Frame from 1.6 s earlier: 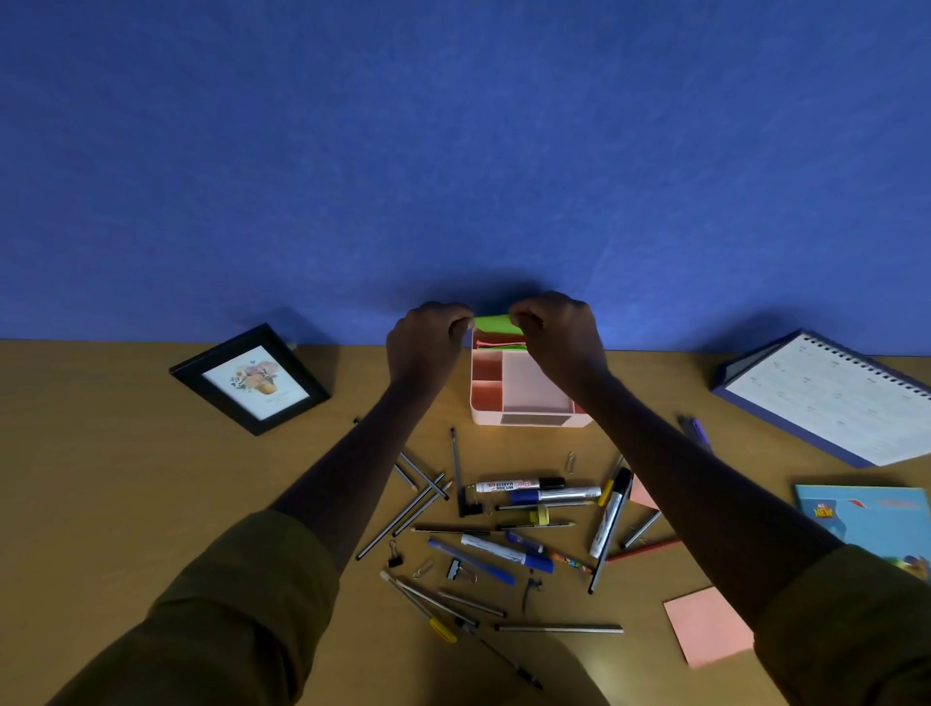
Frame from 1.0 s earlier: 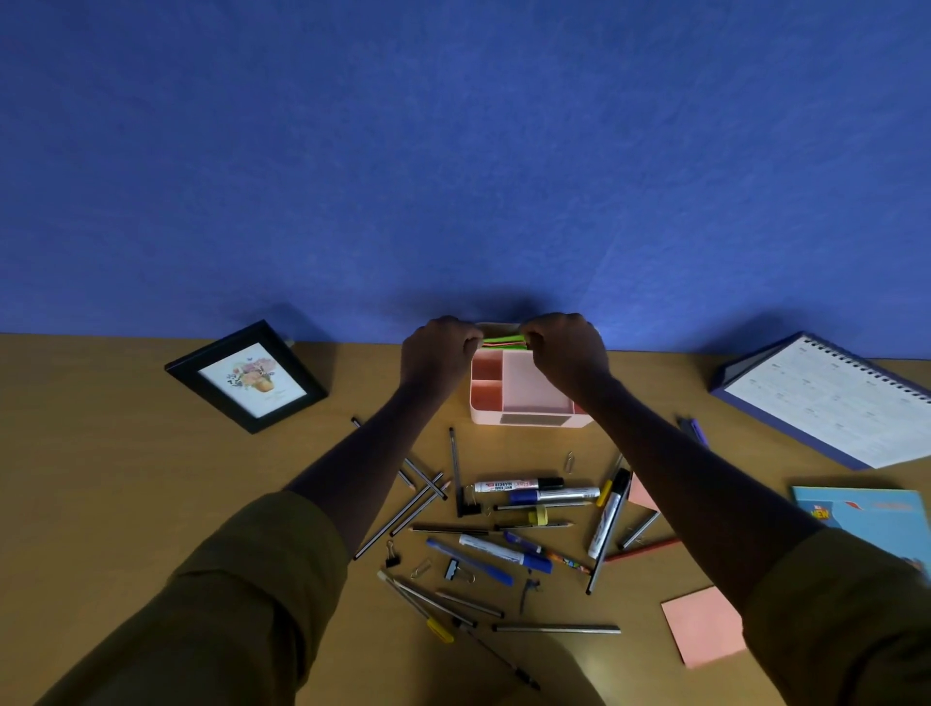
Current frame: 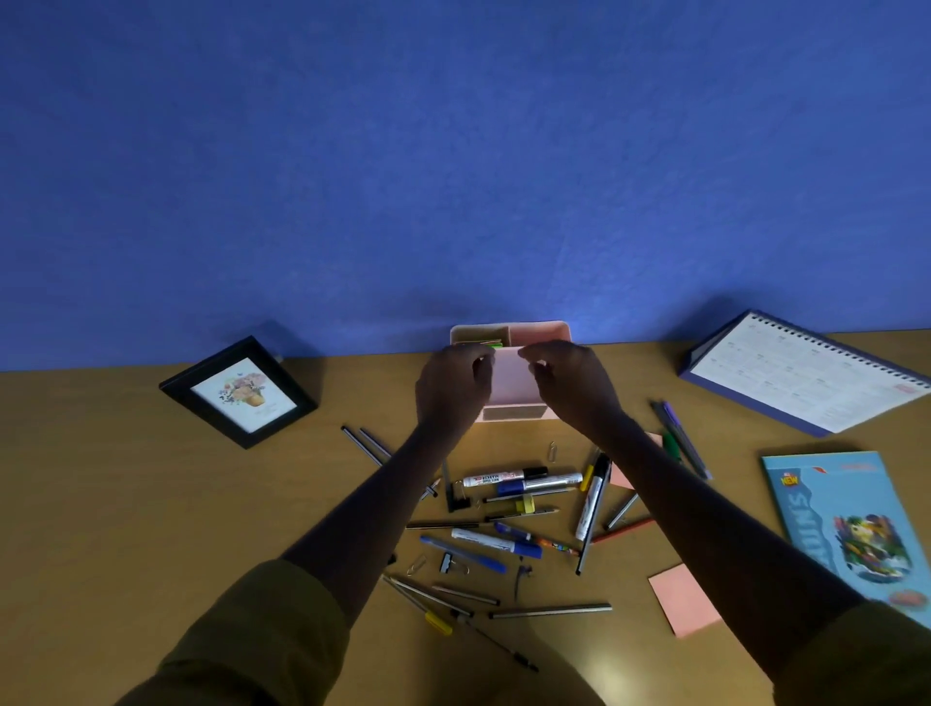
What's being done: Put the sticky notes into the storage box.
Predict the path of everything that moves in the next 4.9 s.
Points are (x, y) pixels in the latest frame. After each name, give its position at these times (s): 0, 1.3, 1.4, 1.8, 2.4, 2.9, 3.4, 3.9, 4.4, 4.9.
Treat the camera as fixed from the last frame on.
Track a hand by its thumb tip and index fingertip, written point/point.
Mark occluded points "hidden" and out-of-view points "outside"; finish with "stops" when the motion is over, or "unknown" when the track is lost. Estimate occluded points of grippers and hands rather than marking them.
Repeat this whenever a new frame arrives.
pink sticky notes: (685, 598) (703, 592) (703, 592) (702, 601) (671, 540) (571, 415) (494, 323) (477, 323) (478, 339) (476, 343)
left hand: (486, 351)/(487, 352) (685, 582)/(679, 548) (683, 582)/(678, 546) (681, 580)/(681, 550) (661, 502)/(666, 486) (541, 395)/(545, 386) (463, 313)/(463, 304) (446, 315)/(448, 312) (448, 330)/(450, 340) (450, 343)/(454, 340)
right hand: (533, 363)/(526, 348) (669, 626)/(729, 582) (671, 625)/(730, 584) (684, 623)/(729, 595) (702, 534)/(685, 515) (602, 397)/(593, 390) (528, 312)/(517, 313) (501, 310)/(497, 312) (504, 337)/(496, 331) (505, 351)/(493, 330)

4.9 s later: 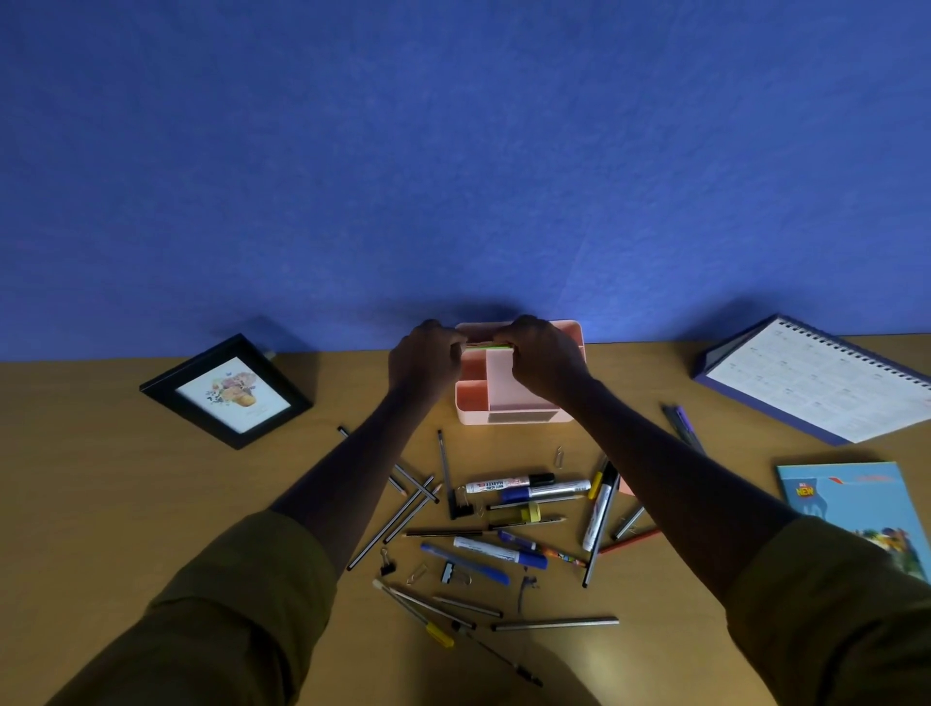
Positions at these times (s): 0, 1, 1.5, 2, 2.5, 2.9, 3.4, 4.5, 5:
pink sticky notes: (626, 488) (626, 488) (648, 466) (648, 465) (653, 466) (649, 449) (580, 385) (480, 329) (484, 341)
left hand: (456, 343)/(460, 340) (612, 431)/(614, 432) (637, 471)/(644, 439) (646, 463)/(650, 428) (654, 435)/(659, 421) (644, 421)/(643, 412) (559, 364)/(563, 348) (447, 326)/(454, 321) (456, 338)/(460, 337)
right hand: (514, 352)/(501, 329) (669, 437)/(660, 428) (675, 494)/(663, 487) (670, 500)/(659, 482) (677, 493)/(663, 487) (703, 439)/(699, 417) (623, 369)/(622, 363) (507, 311)/(507, 318) (510, 332)/(509, 337)

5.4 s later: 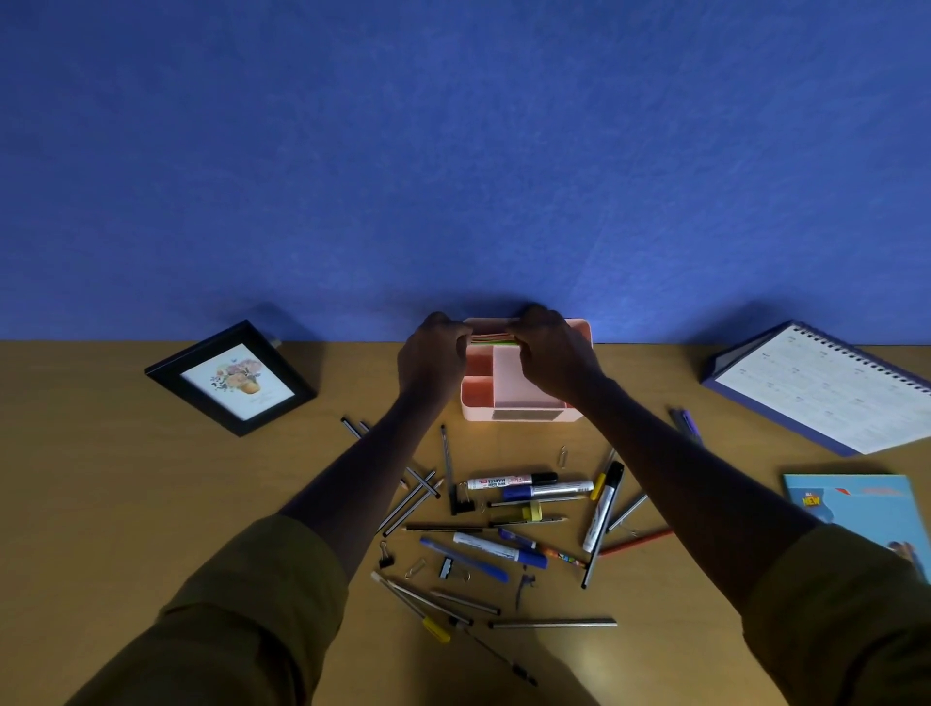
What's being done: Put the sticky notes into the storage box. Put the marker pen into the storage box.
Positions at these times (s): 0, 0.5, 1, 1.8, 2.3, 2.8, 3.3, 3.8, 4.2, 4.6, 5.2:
white marker with black cap: (512, 480) (512, 480) (520, 481) (542, 465) (533, 433) (470, 338) (468, 347) stops
white marker with blue cap: (547, 489) (547, 489) (547, 489) (547, 489) (547, 489) (547, 489) (547, 489) (547, 489) (539, 490) (531, 471) (501, 423)
left hand: (462, 335)/(464, 331) (475, 409)/(470, 400) (496, 484)/(507, 458) (527, 491)/(537, 455) (517, 475)/(513, 452) (471, 483)/(467, 461) (452, 482)/(450, 464) (500, 488)/(504, 475) (505, 485)/(512, 474) (516, 471)/(511, 458) (492, 417)/(497, 400)
right hand: (522, 344)/(513, 323) (551, 415)/(550, 392) (577, 513)/(569, 493) (591, 519)/(588, 498) (557, 409)/(560, 386) (475, 340)/(468, 345) (479, 346)/(468, 327) (550, 487)/(538, 467) (562, 504)/(552, 486) (545, 480)/(538, 463) (502, 420)/(499, 395)

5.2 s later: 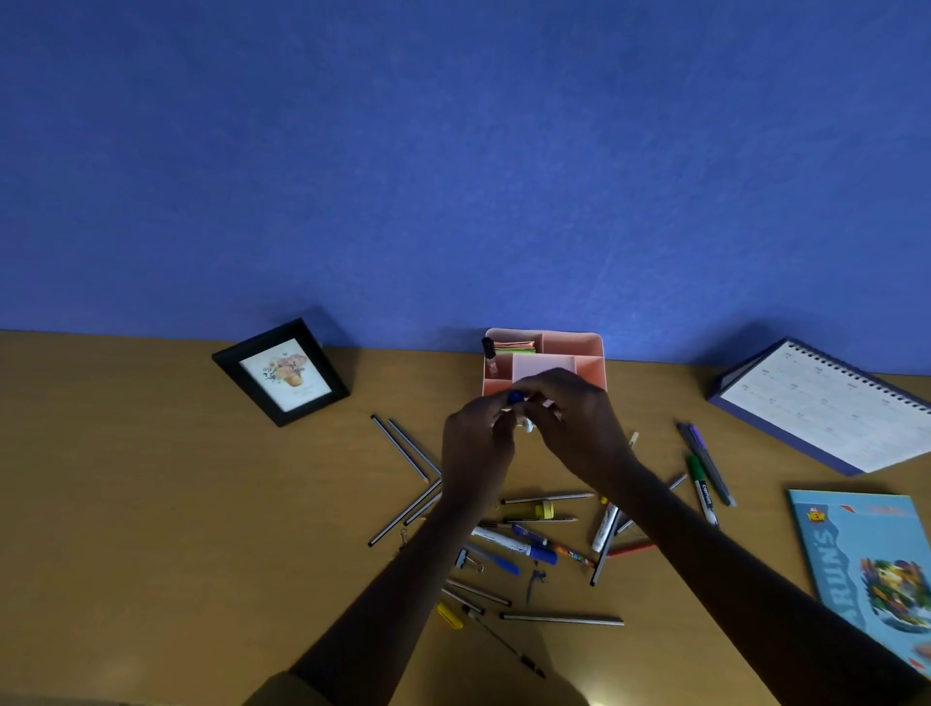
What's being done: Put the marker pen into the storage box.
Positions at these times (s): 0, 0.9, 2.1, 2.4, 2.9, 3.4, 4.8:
white marker with blue cap: (521, 408) (502, 355) stops
white marker with blue cap: (514, 544) (514, 544) (537, 520) (536, 470) (517, 350) (502, 356) (511, 363)
white marker with black cap: (605, 524) (605, 524) (605, 524) (605, 524) (605, 524) (605, 524) (630, 504)
left hand: (512, 406)/(517, 392) (477, 497)/(483, 485) (517, 526)/(514, 513) (518, 483)/(517, 470) (474, 467)/(474, 452) (444, 477)/(448, 469) (620, 528)/(606, 521)
right hand: (521, 407)/(519, 386) (509, 348)/(498, 341) (585, 481)/(582, 475) (571, 465)/(570, 448) (542, 333)/(541, 317) (508, 355)/(507, 342) (663, 584)/(652, 578)

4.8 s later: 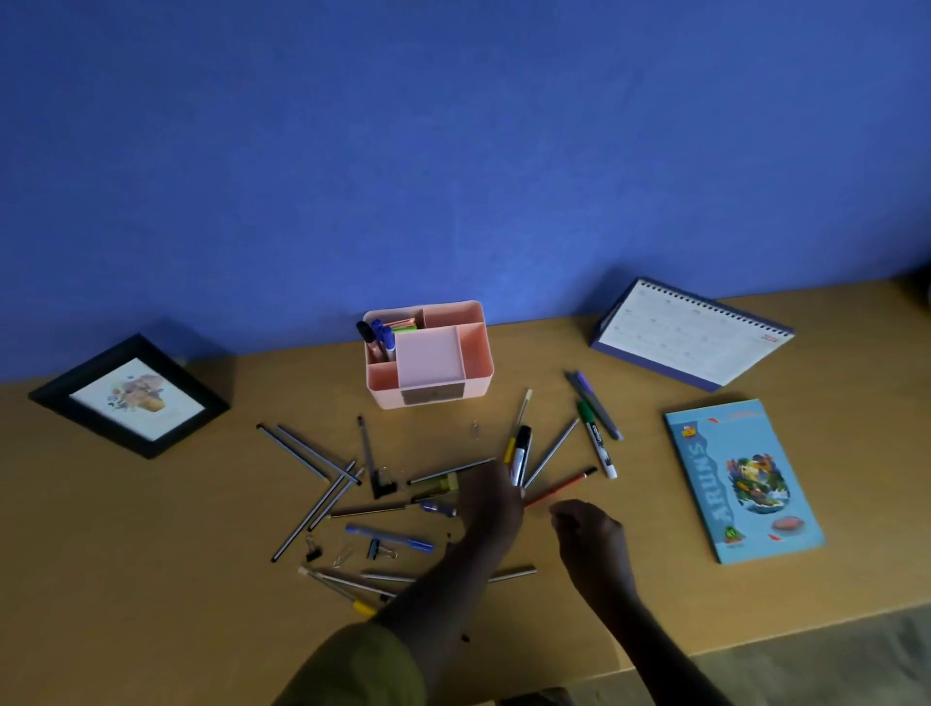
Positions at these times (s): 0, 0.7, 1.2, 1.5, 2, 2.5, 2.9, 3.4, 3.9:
white marker with black cap: (519, 459) (528, 452) (459, 413) (374, 339) (362, 337) (372, 341) stops
white marker with green cap: (596, 440) (596, 440) (596, 440) (596, 440) (596, 440) (596, 440) (596, 440) (594, 434) (594, 415)
left hand: (520, 483)/(508, 479) (527, 484)/(521, 497) (448, 445)/(444, 437) (396, 457)/(396, 446) (342, 477)/(344, 470) (348, 478)/(353, 470) (422, 451)/(433, 449) (499, 456)/(510, 468) (520, 476)/(528, 489)
right hand: (563, 524)/(552, 522) (548, 467)/(553, 452) (469, 381)/(471, 367) (384, 310)/(383, 298) (366, 333)/(362, 335) (383, 335)/(380, 327) (474, 415)/(468, 410) (612, 439)/(611, 441) (599, 424)/(603, 422)

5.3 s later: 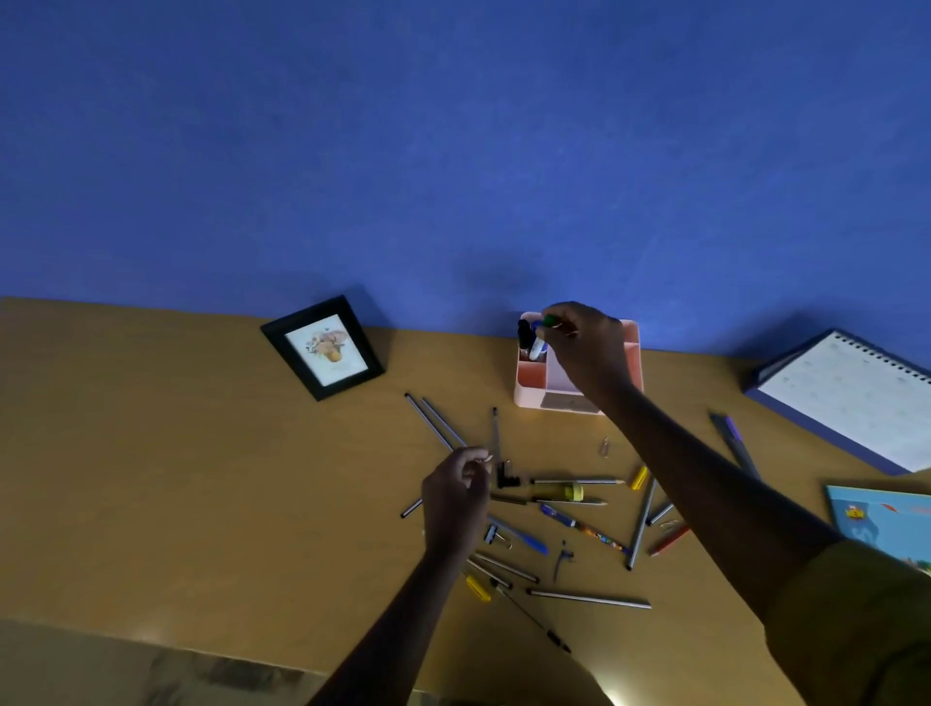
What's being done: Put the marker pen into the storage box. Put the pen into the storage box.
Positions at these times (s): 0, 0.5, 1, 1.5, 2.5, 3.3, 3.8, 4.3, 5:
colourful patterned pen: (582, 527) (582, 527) (582, 527) (560, 517) (531, 475) (533, 359) (526, 360) stops
blue pen: (515, 533) (515, 533) (515, 533) (515, 533) (515, 533) (515, 533) (515, 533) (505, 524) (537, 482)
left hand: (482, 463)/(486, 453) (439, 463)/(442, 453) (437, 471)/(442, 461) (491, 511)/(496, 505) (534, 475)/(528, 465) (528, 342)/(522, 331) (529, 347)/(519, 338) (500, 372)/(489, 359) (488, 448)/(488, 447)
right hand: (545, 327)/(547, 319) (554, 334)/(545, 323) (553, 368)/(551, 354) (580, 518)/(574, 521) (571, 532)/(567, 507) (606, 597)/(603, 588) (563, 553)/(557, 552) (527, 545)/(529, 533) (556, 499)/(553, 490)

